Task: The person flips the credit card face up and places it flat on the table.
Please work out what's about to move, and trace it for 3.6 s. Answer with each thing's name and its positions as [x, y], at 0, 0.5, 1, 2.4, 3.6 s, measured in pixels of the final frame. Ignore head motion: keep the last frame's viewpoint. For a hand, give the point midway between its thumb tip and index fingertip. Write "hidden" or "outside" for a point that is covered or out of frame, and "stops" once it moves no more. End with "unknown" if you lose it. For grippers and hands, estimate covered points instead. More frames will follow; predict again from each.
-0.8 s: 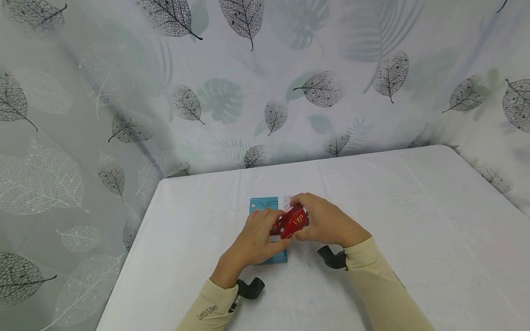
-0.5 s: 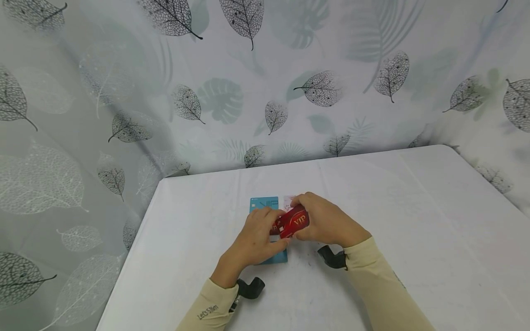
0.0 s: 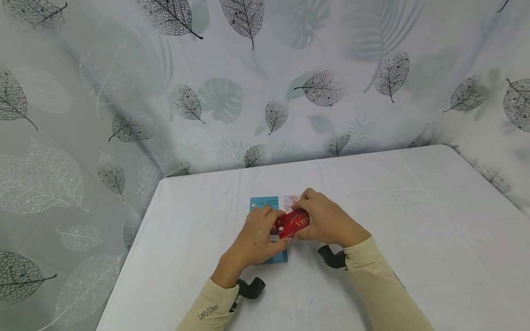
red VIP card: [293, 223] [294, 227] [296, 231] [303, 243] [304, 248]
left hand: [289, 229] [290, 230] [293, 235] [300, 245] [298, 237]
right hand: [296, 223] [299, 226] [304, 234] [311, 236] [306, 235]

